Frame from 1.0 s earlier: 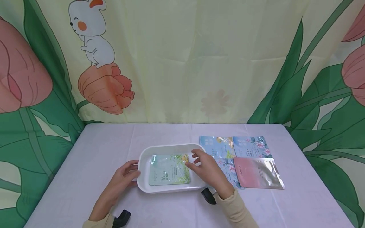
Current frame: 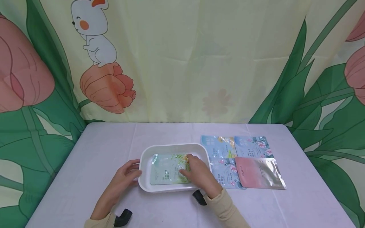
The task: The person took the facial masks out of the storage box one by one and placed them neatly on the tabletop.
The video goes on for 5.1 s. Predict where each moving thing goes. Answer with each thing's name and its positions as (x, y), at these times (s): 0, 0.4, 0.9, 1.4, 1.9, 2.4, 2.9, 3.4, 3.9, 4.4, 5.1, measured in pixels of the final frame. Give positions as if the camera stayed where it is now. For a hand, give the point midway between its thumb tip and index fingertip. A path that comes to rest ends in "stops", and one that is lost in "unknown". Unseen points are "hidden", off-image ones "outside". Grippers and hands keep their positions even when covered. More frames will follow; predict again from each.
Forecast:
light green facial mask packet: (171, 169) (170, 169) (167, 170) (166, 170) (166, 170) (166, 172) (168, 171) (170, 170) (172, 168) (179, 168) (191, 167)
right hand: (185, 165) (184, 165) (182, 165) (181, 163) (182, 163) (179, 165) (182, 162) (183, 161) (187, 159) (194, 159) (207, 156)

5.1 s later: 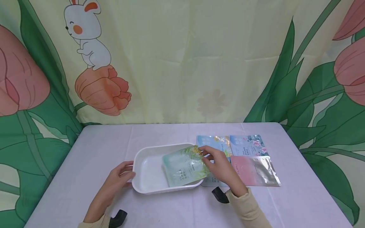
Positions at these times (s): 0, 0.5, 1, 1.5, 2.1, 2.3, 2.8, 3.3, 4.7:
light green facial mask packet: (186, 166) (197, 164) (204, 162) (212, 162) (223, 161) (229, 160) (232, 168) (230, 176) (225, 196)
right hand: (202, 156) (212, 153) (222, 152) (231, 151) (244, 151) (248, 151) (251, 157) (246, 165) (242, 190)

